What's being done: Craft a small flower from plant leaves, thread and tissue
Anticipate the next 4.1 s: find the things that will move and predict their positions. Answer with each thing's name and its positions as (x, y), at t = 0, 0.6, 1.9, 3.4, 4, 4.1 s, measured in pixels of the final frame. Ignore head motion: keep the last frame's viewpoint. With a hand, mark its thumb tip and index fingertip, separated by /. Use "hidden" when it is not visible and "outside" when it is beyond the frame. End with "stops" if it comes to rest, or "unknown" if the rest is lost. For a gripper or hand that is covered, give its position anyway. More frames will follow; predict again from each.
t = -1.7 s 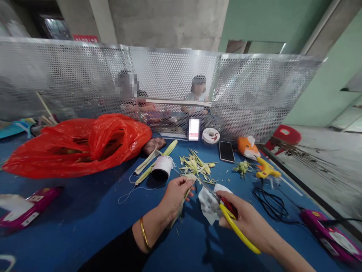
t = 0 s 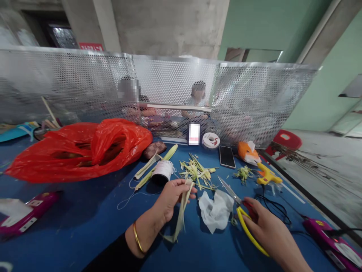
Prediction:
pale green husk leaf: (182, 208) (196, 191) (204, 198) (201, 198) (191, 178) (188, 177)
scissors with red and yellow handles: (240, 206) (248, 204) stops
left hand: (193, 188)/(193, 187) (194, 170)/(189, 167) (202, 184)/(201, 187) (206, 185)/(205, 186) (187, 166)/(183, 167) (184, 165)/(181, 166)
right hand: (242, 212)/(242, 200) (195, 189)/(194, 195) (204, 188)/(205, 190) (221, 172)/(218, 174) (202, 189)/(205, 192) (203, 190)/(203, 191)

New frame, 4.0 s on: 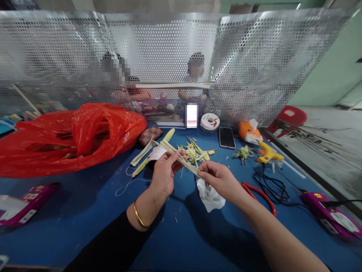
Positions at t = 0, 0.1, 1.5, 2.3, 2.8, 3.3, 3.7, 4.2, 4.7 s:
pale green husk leaf: (186, 163) (183, 162) (198, 169) (177, 172) (182, 174) (187, 159) (185, 159) (194, 159) (198, 153)
left hand: (181, 151)/(177, 152) (177, 150)/(175, 151) (196, 172)/(198, 180) (180, 152)/(185, 155) (171, 145)/(172, 146) (195, 163)/(193, 169) (191, 159)/(188, 163) (199, 164)/(194, 164) (198, 168)/(194, 168)
right hand: (198, 173)/(201, 176) (199, 173)/(199, 175) (202, 170)/(204, 179) (220, 153)/(223, 143) (182, 184)/(184, 182) (192, 175)/(197, 171) (194, 172)/(194, 175) (192, 173)/(196, 179) (197, 166)/(200, 170)

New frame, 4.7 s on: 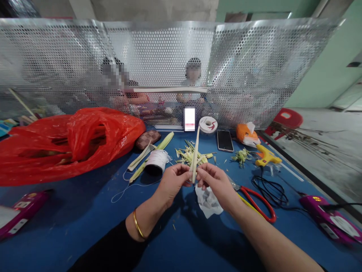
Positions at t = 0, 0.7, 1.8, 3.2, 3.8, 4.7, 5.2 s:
pale green husk leaf: (196, 157) (191, 159) (191, 159) (190, 157) (186, 165) (187, 175) (185, 183)
left hand: (196, 172)/(192, 173) (196, 174)/(195, 172) (195, 173)/(194, 173) (196, 169)/(193, 172) (187, 167)/(175, 156) (193, 171)/(193, 176) (196, 171)/(195, 177)
right hand: (195, 170)/(198, 174) (200, 173)/(194, 164) (198, 177)/(195, 179) (198, 178)/(194, 183) (201, 167)/(201, 173) (240, 186)/(240, 181) (254, 202)/(246, 184)

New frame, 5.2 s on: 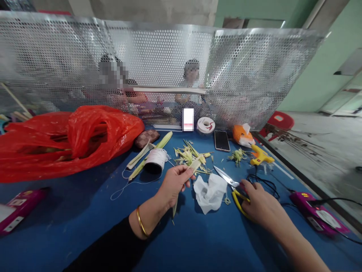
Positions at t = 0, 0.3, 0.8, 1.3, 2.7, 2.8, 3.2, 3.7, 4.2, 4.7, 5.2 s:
pale green husk leaf: (184, 180) (182, 185) (195, 190) (199, 195) (200, 202) (200, 202) (197, 199) (198, 180) (196, 186) (196, 189) (188, 184)
scissors with red and yellow handles: (236, 189) (243, 191) (213, 195) (209, 196) (211, 197) (211, 197) (214, 200) (223, 205) (224, 207) (223, 207) (233, 182)
left hand: (195, 169)/(194, 174) (193, 170)/(191, 169) (194, 171)/(192, 167) (199, 180)/(200, 177) (203, 175)/(203, 175) (203, 176)/(204, 176) (204, 175)/(202, 177) (207, 178)/(202, 187) (207, 181)/(204, 188) (206, 184)/(205, 192) (200, 176)/(193, 177)
right hand: (248, 199)/(242, 182) (251, 200)/(245, 180) (208, 210)/(211, 185) (207, 205)/(209, 182) (208, 206)/(210, 186) (208, 205)/(210, 187) (211, 205)/(211, 190) (214, 217)/(216, 192) (219, 216)/(214, 196) (220, 216)/(214, 202) (239, 189)/(239, 181)

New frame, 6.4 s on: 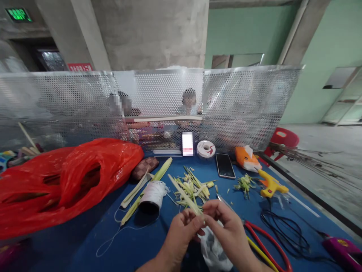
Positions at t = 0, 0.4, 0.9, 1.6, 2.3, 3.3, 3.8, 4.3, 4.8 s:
pale green husk leaf: (187, 198) (184, 207) (188, 209) (189, 209) (190, 203) (192, 204) (189, 205) stops
left hand: (205, 214)/(202, 219) (200, 222)/(197, 224) (197, 226)/(199, 221) (195, 222)/(196, 223) (199, 225)/(200, 231) (201, 226)/(201, 229) (197, 226)/(197, 229) stops
right hand: (203, 211)/(205, 210) (197, 225)/(197, 223) (200, 224)/(197, 221) (201, 230)/(193, 229) (201, 228)/(200, 231) (200, 222)/(203, 225) (202, 229)/(199, 224) (204, 225)/(199, 229) (202, 227)/(196, 230)

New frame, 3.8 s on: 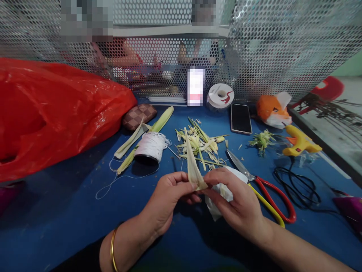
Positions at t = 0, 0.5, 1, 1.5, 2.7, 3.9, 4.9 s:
left hand: (202, 186)/(200, 187) (203, 185)/(201, 184) (203, 185)/(201, 187) (204, 182)/(203, 189) (212, 195)/(205, 186) (212, 192)/(208, 191) (202, 180)/(204, 185)

